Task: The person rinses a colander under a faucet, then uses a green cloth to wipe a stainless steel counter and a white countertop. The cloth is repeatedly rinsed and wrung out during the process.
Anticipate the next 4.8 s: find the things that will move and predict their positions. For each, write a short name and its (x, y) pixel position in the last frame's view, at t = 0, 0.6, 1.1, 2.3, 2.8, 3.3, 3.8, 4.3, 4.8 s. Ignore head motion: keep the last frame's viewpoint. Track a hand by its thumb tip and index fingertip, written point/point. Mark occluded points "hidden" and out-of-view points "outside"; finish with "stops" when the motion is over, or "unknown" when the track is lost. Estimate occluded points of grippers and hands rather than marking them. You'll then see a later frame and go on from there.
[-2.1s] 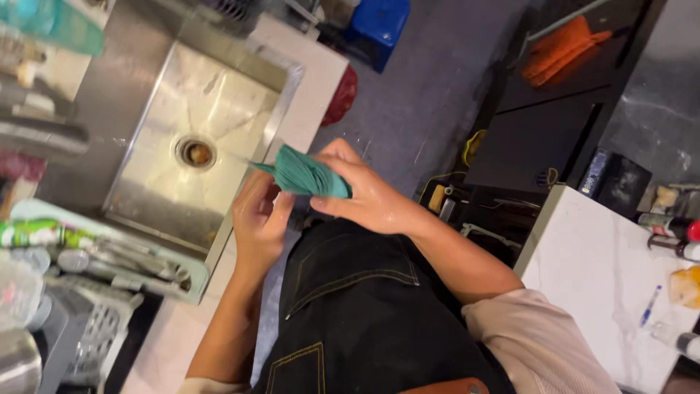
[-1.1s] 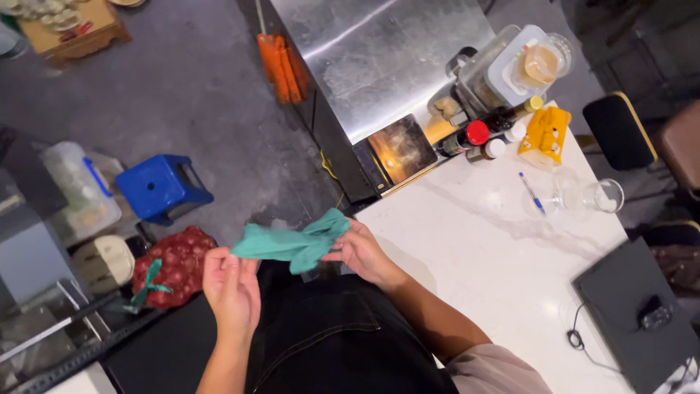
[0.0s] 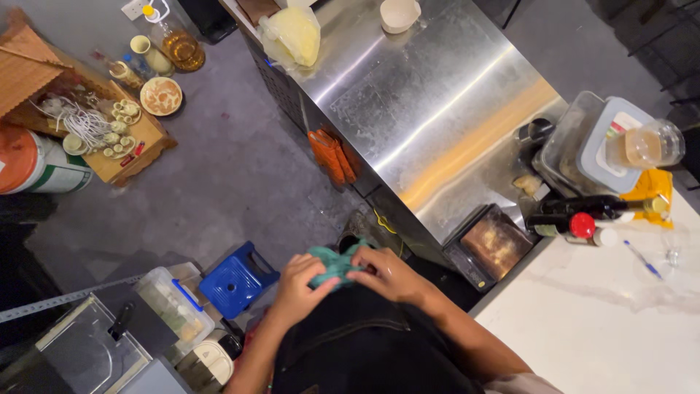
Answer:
green cloth: (337, 266) (366, 173) (375, 127) (426, 95) (406, 129) (394, 152) (394, 158) (391, 159) (398, 137)
small white bowl: (399, 14) (399, 14) (399, 14) (399, 14) (399, 14) (399, 14) (401, 3) outside outside
left hand: (339, 281)/(323, 275) (341, 183)/(324, 174) (333, 95)/(325, 82) (314, 71)/(316, 62) (363, 82)/(372, 66) (391, 48)/(402, 6) (395, 34)/outside (376, 18)/outside (379, 129)/(392, 114)
right hand: (349, 277)/(355, 267) (402, 173)/(409, 166) (453, 157)/(463, 157) (463, 205)/(466, 202) (450, 186)/(464, 183) (369, 161)/(402, 153) (365, 164)/(402, 161) (364, 161)/(401, 159) (403, 154)/(430, 152)

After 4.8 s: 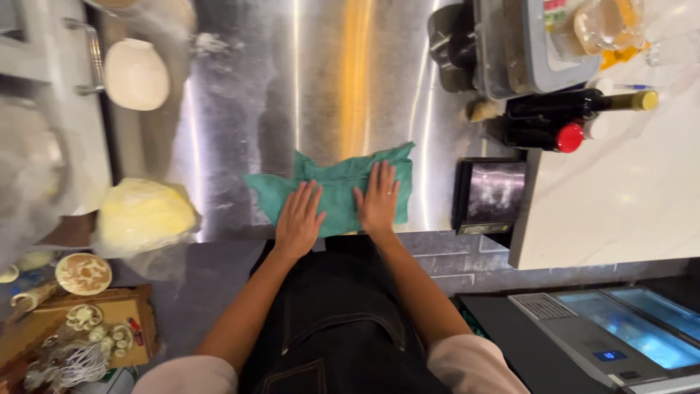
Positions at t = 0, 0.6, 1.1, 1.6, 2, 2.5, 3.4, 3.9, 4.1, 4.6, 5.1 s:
green cloth: (339, 192) (360, 183) (352, 35) (350, 36) (365, 110) (373, 203) (284, 125) (278, 17) outside (279, 40) (302, 207)
left hand: (319, 210)/(316, 186) (351, 195)/(343, 164) (342, 49)/(332, 7) unknown
right hand: (355, 192)/(376, 167) (376, 189)/(398, 164) (371, 42)/(396, 7) (375, 23)/(395, 3) (386, 119)/(410, 89) (389, 211)/(410, 187) (304, 129)/(327, 96) (300, 25)/outside outside (297, 53)/(315, 16) (321, 214)/(330, 185)

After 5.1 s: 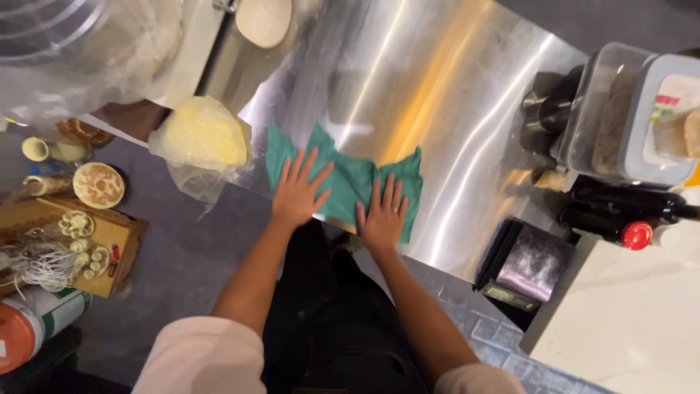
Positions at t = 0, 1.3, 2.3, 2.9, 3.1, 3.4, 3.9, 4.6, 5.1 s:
green cloth: (345, 186) (347, 15) (295, 149) (265, 113) (278, 122) (359, 178) (423, 243) (471, 143) (473, 138)
left hand: (328, 189)/(331, 160) (361, 66)/(346, 37) (302, 203)/(276, 184) (303, 178)/(284, 152) (303, 184)/(286, 156) (344, 221)/(343, 199) (402, 266)/(418, 246) (450, 147)/(470, 121) (456, 141)/(479, 118)
right hand: (358, 201)/(379, 178) outside (281, 169)/(268, 134) (239, 112)/(219, 74) (261, 122)/(249, 84) (366, 175)/(374, 145) (435, 256)/(461, 241) (488, 144)/(530, 141) (470, 152)/(506, 139)

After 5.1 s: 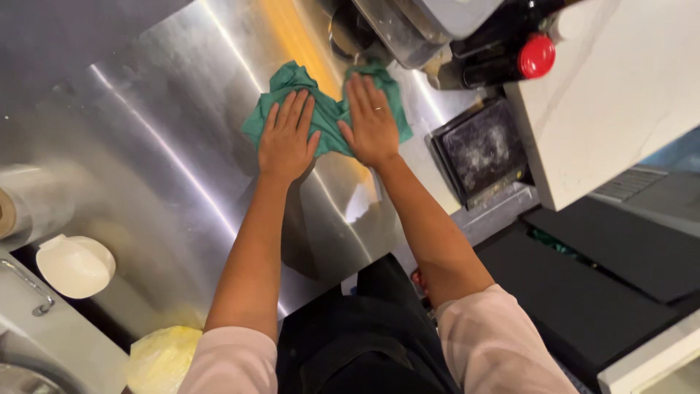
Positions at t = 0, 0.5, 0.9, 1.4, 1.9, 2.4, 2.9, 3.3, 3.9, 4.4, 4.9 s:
green cloth: (326, 115) (265, 186) (260, 163) (286, 39) (368, 146) (245, 113) (318, 102) (258, 235) (410, 197) (410, 116) (301, 70)
steel measuring cup: (352, 31) (352, 31) (354, 47) (442, 131) (454, 172) (453, 176) (486, 184) (458, 228) (468, 265) (469, 229) (469, 196)
left hand: (318, 133)/(309, 97) (266, 202)/(238, 182) (296, 147)/(243, 131) (346, 56)/(310, 6) (390, 193)/(398, 149) (267, 128)/(251, 89) (352, 137)/(342, 93) (293, 269)/(290, 230) (410, 242)/(435, 212) (416, 143)/(440, 105) (324, 96)/(316, 45)
right hand: (339, 124)/(350, 81) (288, 152)/(290, 131) (353, 79)/(359, 76) (437, 160)/(440, 156) (443, 199)/(446, 199) (445, 203)/(445, 203) (475, 211)/(477, 213) (446, 250)/(449, 249) (452, 285)/(453, 284) (455, 251)/(456, 250) (458, 226)/(459, 223)

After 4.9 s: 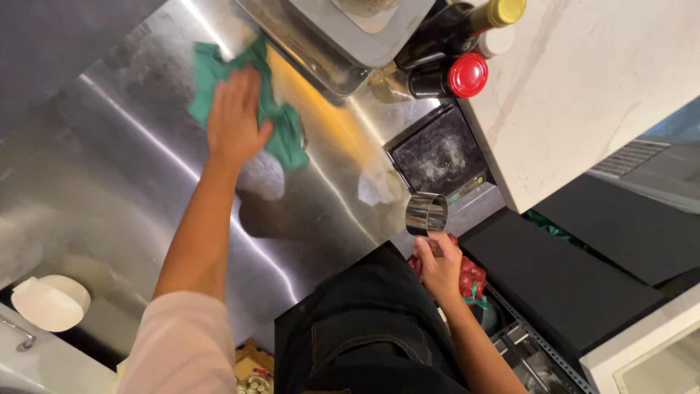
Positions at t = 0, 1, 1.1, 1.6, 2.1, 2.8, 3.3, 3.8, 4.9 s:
green cloth: (246, 101) (315, 242) (293, 257) (76, 189) (217, 198) (7, 168) (202, 61) (230, 267) (543, 385)
steel measuring cup: (425, 213) (303, 90) (301, 88) (301, 95) stops
left hand: (274, 122)/(257, 75) (331, 279)/(329, 242) (316, 278)/(299, 244) (105, 173)/(38, 172) (243, 214)/(224, 191) (237, 333)/(226, 313) (246, 338)/(238, 317) (243, 333)/(237, 313) (531, 356)/(544, 339)
right hand: (420, 241)/(421, 238) (315, 114)/(319, 107) (309, 109)/(315, 100) (393, 229)/(390, 211) (261, 225)/(253, 194) outside (156, 39)/(152, 2) (224, 290)/(185, 272) (565, 375)/(558, 349)

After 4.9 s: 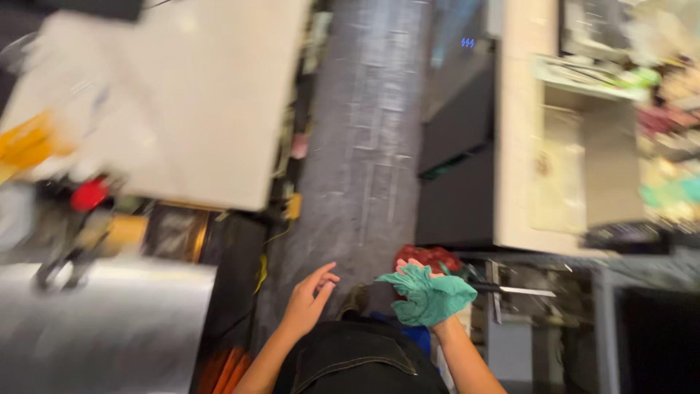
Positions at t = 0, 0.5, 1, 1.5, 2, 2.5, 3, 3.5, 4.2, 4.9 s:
green cloth: (430, 295) (511, 221) (600, 176) (603, 174) (603, 141) (563, 158) (590, 116) (582, 140) (615, 143) (589, 141)
left hand: (329, 286)/(332, 264) (408, 196)/(419, 178) (450, 84)/(461, 76) (528, 89)/(540, 88) (611, 116)/(604, 121) (620, 126)/(617, 128) (621, 110)/(621, 108) (620, 131)/(629, 130) (595, 134)/(604, 134) (589, 137)/(593, 135)
right hand: (434, 270)/(411, 256) (532, 209)/(521, 185) (630, 164)/(624, 157) (629, 160)/(621, 155) (635, 136)/(637, 120) (550, 183)/(554, 184) (606, 123)/(600, 130) (607, 133)/(604, 134) (661, 141)/(663, 141) (618, 128)/(617, 129)

